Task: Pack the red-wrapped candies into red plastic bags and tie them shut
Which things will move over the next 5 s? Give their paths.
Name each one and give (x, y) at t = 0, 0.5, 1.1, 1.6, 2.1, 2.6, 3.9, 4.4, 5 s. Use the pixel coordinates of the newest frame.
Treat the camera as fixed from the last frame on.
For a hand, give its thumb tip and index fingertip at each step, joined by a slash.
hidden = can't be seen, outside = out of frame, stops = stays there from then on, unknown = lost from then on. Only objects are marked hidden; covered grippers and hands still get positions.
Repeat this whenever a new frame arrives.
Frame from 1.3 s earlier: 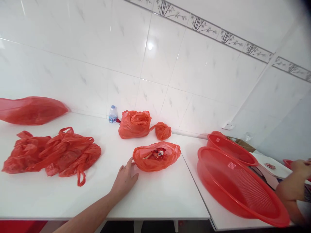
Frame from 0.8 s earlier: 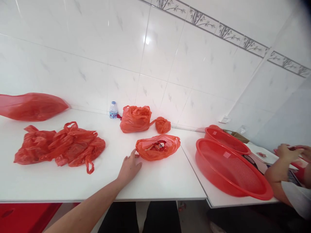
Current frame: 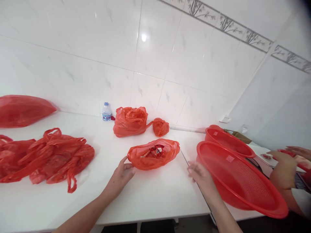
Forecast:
red plastic bag of candies: (153, 155) (157, 147) (156, 141) (150, 152) (153, 148) stops
left hand: (132, 169)/(128, 156) (140, 134)/(141, 135) (141, 115)/(139, 114) (149, 145)/(144, 135) (144, 141)/(144, 138) (143, 141)/(144, 138) (144, 140)/(145, 138) (145, 140)/(145, 138) (148, 136)/(147, 134)
right hand: (189, 169)/(189, 163) (176, 132)/(175, 135) (190, 128)/(188, 126) (157, 145)/(156, 138) (170, 140)/(168, 141) (171, 140)/(166, 140) (182, 168)/(172, 162) unknown

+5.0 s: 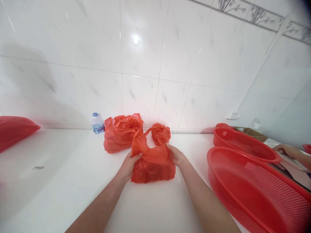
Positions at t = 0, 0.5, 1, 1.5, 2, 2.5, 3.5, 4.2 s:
left hand: (143, 153)/(143, 149) (144, 146)/(144, 145) (146, 145)/(145, 144) (156, 155)/(153, 144) (145, 149)/(146, 150) (144, 150)/(147, 150) (149, 151)/(153, 151) (150, 152)/(154, 150)
right hand: (166, 144)/(162, 146) (166, 141)/(166, 140) (149, 150)/(148, 144) (154, 145)/(154, 148) (159, 146)/(156, 156) (155, 156)/(150, 149) (155, 152)/(153, 151) (158, 155)/(154, 147)

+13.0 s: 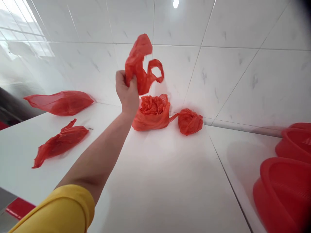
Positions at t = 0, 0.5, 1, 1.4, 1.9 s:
empty red plastic bag: (141, 66) (167, 145) (161, 141) (174, 140) (172, 149)
left hand: (135, 81)/(135, 81) (161, 141)/(159, 144) (156, 140)/(154, 137) (171, 139)/(172, 139) (158, 133)/(157, 135)

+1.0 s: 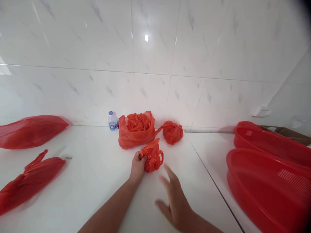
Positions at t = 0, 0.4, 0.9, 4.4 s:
empty red plastic bag: (152, 156) (163, 152) (163, 161) (164, 162)
left hand: (147, 156)/(145, 153) (161, 152)/(162, 151) (148, 149)/(147, 150) (162, 171)/(160, 156)
right hand: (163, 187)/(164, 168) (165, 157)/(165, 155) (189, 151)/(191, 157) unknown

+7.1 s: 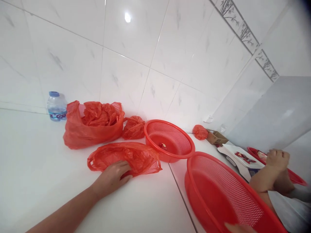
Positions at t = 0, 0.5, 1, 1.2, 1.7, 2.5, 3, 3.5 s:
empty red plastic bag: (126, 159) (125, 157) (126, 158) (126, 157) (128, 158) (126, 159) (130, 162) (135, 166)
red plastic basket: (169, 140) (169, 140) (169, 140) (169, 140) (190, 166) (217, 191) stops
red plastic basket: (226, 196) (229, 183) (211, 147) (209, 144) stops
left hand: (129, 175)/(130, 175) (131, 174)/(131, 175) (130, 174)/(132, 174) (130, 177)/(133, 174) (128, 174)/(132, 173) (107, 158)/(93, 144) unknown
right hand: (239, 173)/(227, 164) (255, 223)/(238, 207) (210, 164)/(215, 154) (179, 158)/(179, 147) (199, 199)/(197, 184) (221, 203)/(222, 200) unknown

